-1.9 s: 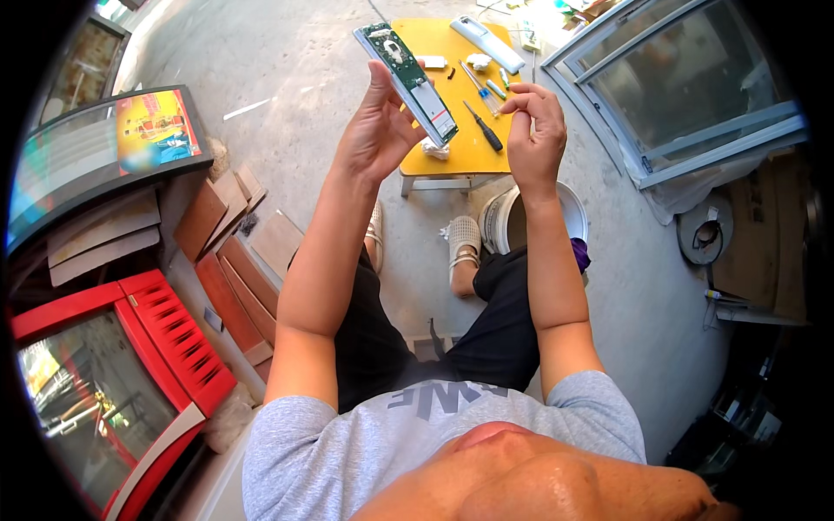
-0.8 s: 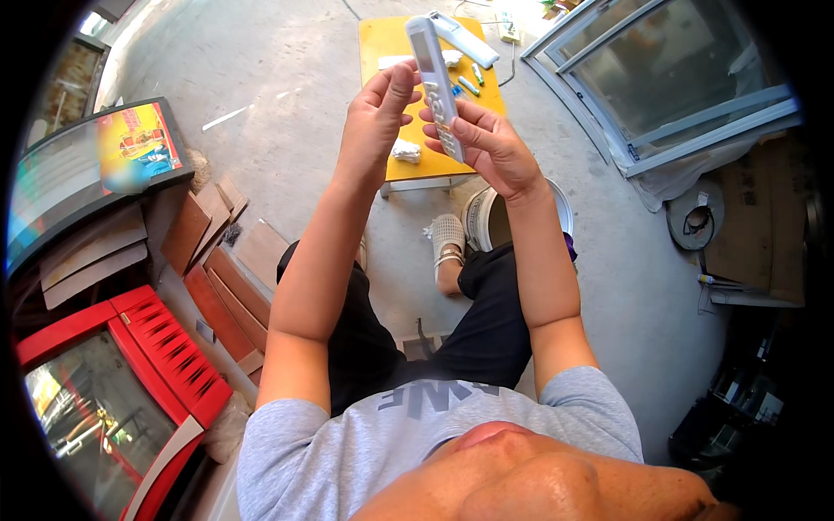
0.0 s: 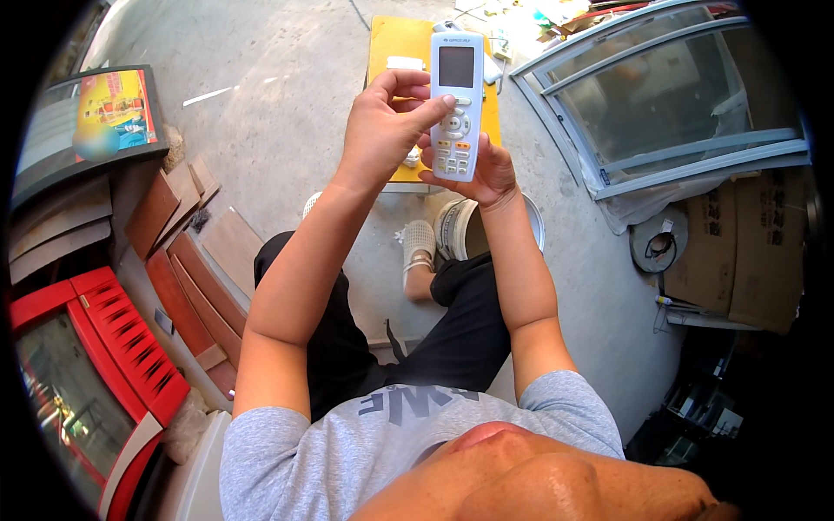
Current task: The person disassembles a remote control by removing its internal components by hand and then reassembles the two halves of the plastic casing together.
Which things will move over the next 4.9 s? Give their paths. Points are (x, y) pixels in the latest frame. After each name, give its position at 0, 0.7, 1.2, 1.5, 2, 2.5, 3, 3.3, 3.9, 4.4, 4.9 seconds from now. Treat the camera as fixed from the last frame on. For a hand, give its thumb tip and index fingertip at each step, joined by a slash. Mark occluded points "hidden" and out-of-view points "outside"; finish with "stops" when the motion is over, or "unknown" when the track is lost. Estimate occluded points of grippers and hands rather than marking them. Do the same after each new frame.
white remote control front half with green circuit board: (455, 107) (447, 107) (449, 107) (456, 104) (455, 105) (461, 102) (459, 99) (452, 104) (452, 97) (436, 95) (393, 90)
left hand: (451, 101)/(432, 82) (443, 102)/(418, 88) (445, 103)/(421, 87) (453, 106)/(427, 83) (469, 124)/(430, 81) (464, 130)/(432, 78) (451, 112)/(433, 78) (450, 115)/(428, 85) (426, 87)/(430, 79) (438, 89)/(416, 77) (406, 71)/(391, 82)
right hand: (488, 133)/(428, 118) (485, 130)/(429, 120) (482, 131)/(428, 120) (496, 127)/(436, 114) (490, 129)/(438, 113) (503, 122)/(441, 107) (497, 121)/(440, 107) (490, 123)/(435, 111) (493, 110)/(429, 105) (469, 110)/(424, 105) (471, 109)/(465, 104)

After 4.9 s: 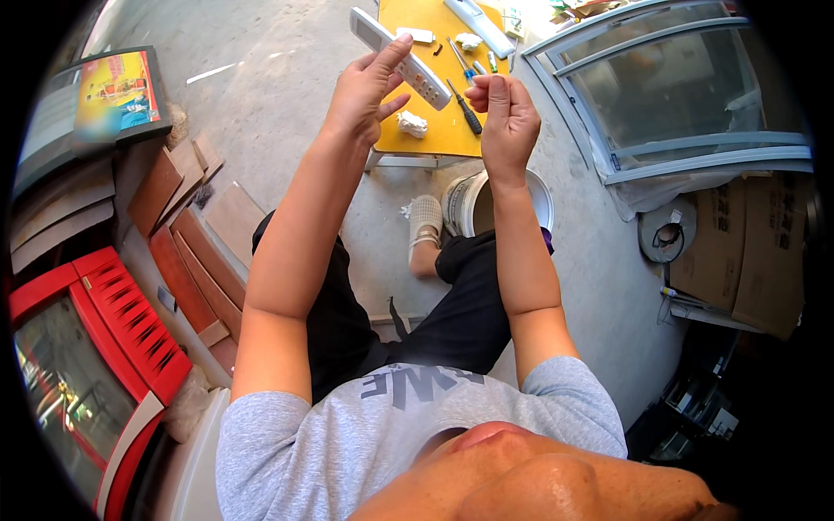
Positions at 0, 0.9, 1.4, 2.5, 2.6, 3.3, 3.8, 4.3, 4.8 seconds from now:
white remote control front half with green circuit board: (401, 60) (393, 55) (395, 58) (352, 21) (352, 20) (356, 20) (363, 33) (384, 46) (414, 69)
small dark plastic infrared cover: (437, 49) (437, 49) (437, 49) (437, 49) (437, 49) (437, 49) (437, 49) (450, 39) (499, 32)
left hand: (415, 40)/(400, 52) (412, 37)/(388, 55) (404, 37)/(396, 54) (313, 12)/outside (315, 13)/outside (321, 13)/outside (326, 15)/(377, 7) (346, 20)/(400, 16) (386, 38)/(435, 45)
right hand: (482, 81)/(476, 76) (450, 95)/(458, 89) (456, 88)/(459, 88) (580, 98)/(577, 95) (578, 95)/(576, 92) (570, 64)/(550, 70) (454, 56)/(447, 52) (446, 45)/(451, 41) (497, 42)/(495, 39)

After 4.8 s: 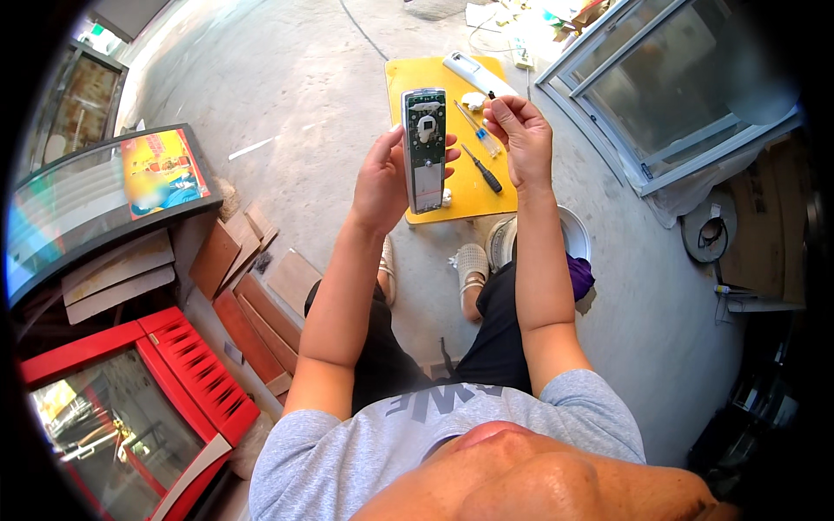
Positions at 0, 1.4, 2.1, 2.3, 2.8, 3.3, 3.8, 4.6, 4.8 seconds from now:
white remote control front half with green circuit board: (425, 150) (455, 188) (456, 185) (458, 184) (472, 157) (466, 161) (470, 164) (457, 159) (456, 158)
small dark plastic infrared cover: (491, 95) (477, 149) (481, 150) (484, 151) (487, 157) (490, 153) (494, 156) (486, 158) (482, 157)
left hand: (394, 127)/(439, 121) (432, 157)/(475, 161) (432, 155)/(477, 165) (437, 156)/(478, 162) (465, 171)/(470, 139) (480, 185)/(460, 132) (490, 193)/(465, 131) (469, 178)/(449, 131) (465, 176)/(448, 131)
right hand: (494, 102)/(492, 98) (489, 153)/(482, 138) (488, 152)/(482, 137) (489, 153)/(489, 140) (490, 154)/(492, 138) (487, 166)/(487, 134) (493, 169)/(489, 137) (491, 166)/(487, 145) (488, 166)/(483, 149)

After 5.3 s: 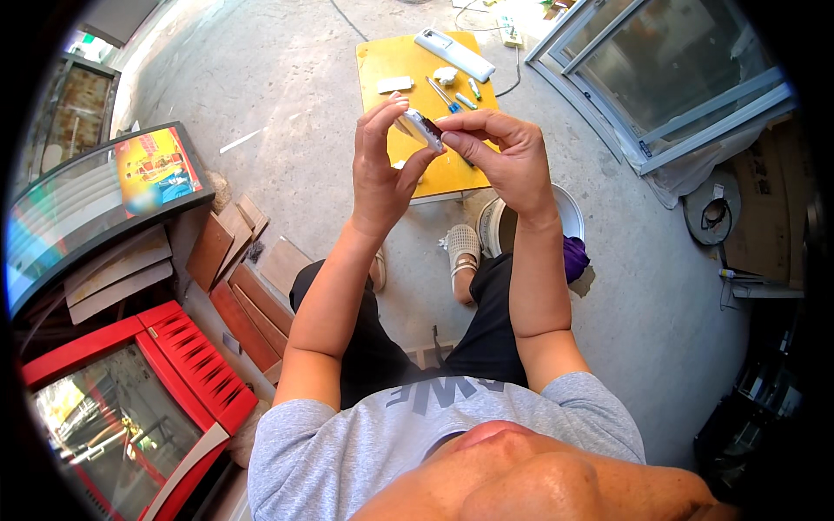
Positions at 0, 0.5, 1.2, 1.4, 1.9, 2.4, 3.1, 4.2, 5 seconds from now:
white remote control front half with green circuit board: (420, 133) (419, 134) (426, 133) (423, 132) (430, 137) (427, 167) (424, 163) (411, 148) (410, 149)
small dark plastic infrared cover: (431, 128) (430, 129) (432, 128) (432, 127) (445, 113) (435, 126) (423, 140) stops
left hand: (432, 150)/(406, 104) (434, 151)/(407, 106) (440, 156)/(414, 109) (438, 155)/(413, 107) (437, 150)/(424, 106) (397, 134)/(445, 128) (412, 144)/(436, 127) (428, 154)/(422, 122) (425, 150)/(433, 133)
right hand: (447, 137)/(439, 123) (446, 139)/(435, 124) (446, 139)/(438, 121) (443, 143)/(438, 124) (457, 126)/(451, 108) (454, 131)/(446, 120) (441, 142)/(433, 131) (433, 148)/(436, 133) (437, 141)/(440, 129)

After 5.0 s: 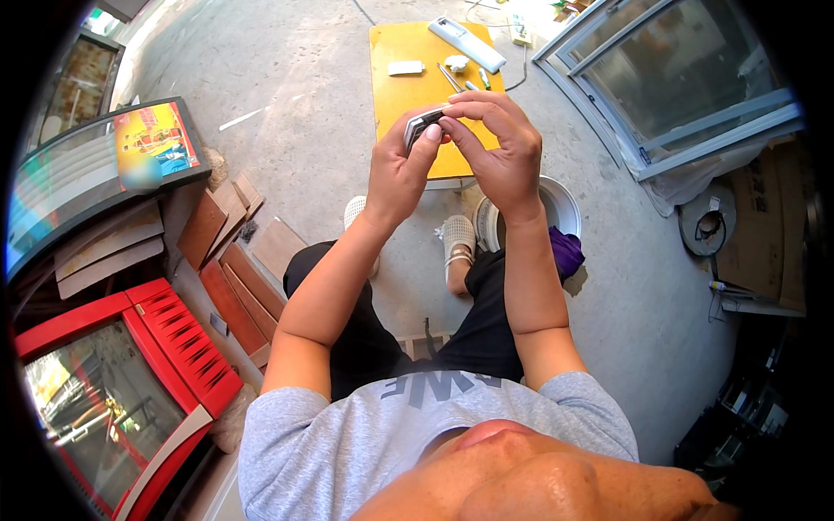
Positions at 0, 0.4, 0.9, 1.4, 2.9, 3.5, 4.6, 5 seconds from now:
white remote control front half with green circuit board: (420, 129) (436, 193) (420, 304) (384, 372) (385, 344) (384, 351) (389, 350) (383, 357)
small dark plastic infrared cover: (431, 119) (440, 138) (420, 242) (367, 331) (365, 331) (368, 345) (377, 312) (378, 328)
left hand: (435, 130)/(444, 115) (417, 140)/(459, 150) (390, 240)/(451, 243) (341, 323)/(406, 317) (346, 320)/(397, 293) (349, 343)/(391, 295) (341, 310)/(409, 298) (359, 330)/(401, 313)
right hand: (449, 121)/(453, 110) (457, 139)/(456, 131) (441, 249)/(438, 233) (386, 339)/(378, 320) (383, 329)/(380, 323) (387, 342)/(379, 334) (406, 314)/(391, 297) (398, 345)/(392, 318)

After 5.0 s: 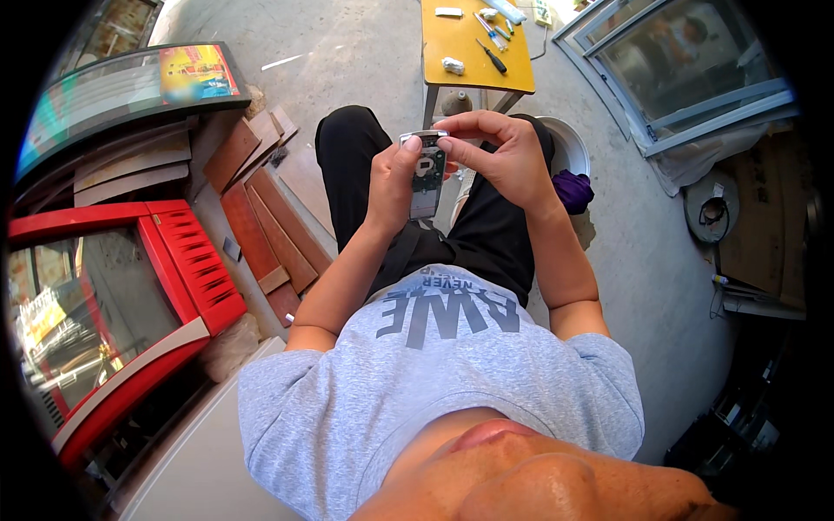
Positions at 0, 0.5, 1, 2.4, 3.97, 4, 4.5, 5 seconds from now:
white remote control front half with green circuit board: (426, 173) (418, 173) (418, 176) (422, 154) (422, 175) (422, 177) (424, 174) (422, 184)
small dark plastic infrared cover: (429, 134) (430, 169) (428, 174) (435, 147) (422, 150) (421, 150) (426, 152) (411, 134)
left hand: (411, 138)/(443, 146) (430, 174)/(437, 158) (426, 181)/(435, 158) (430, 153)/(441, 143) (403, 152)/(434, 145) (399, 152)/(434, 146) (400, 150)/(437, 146) (388, 137)/(430, 133)
right hand: (445, 147)/(441, 131) (447, 173)/(441, 154) (445, 179)/(439, 162) (451, 141)/(440, 134) (445, 146)/(439, 133) (444, 146)/(438, 133) (446, 150)/(444, 140) (481, 94)/(479, 91)

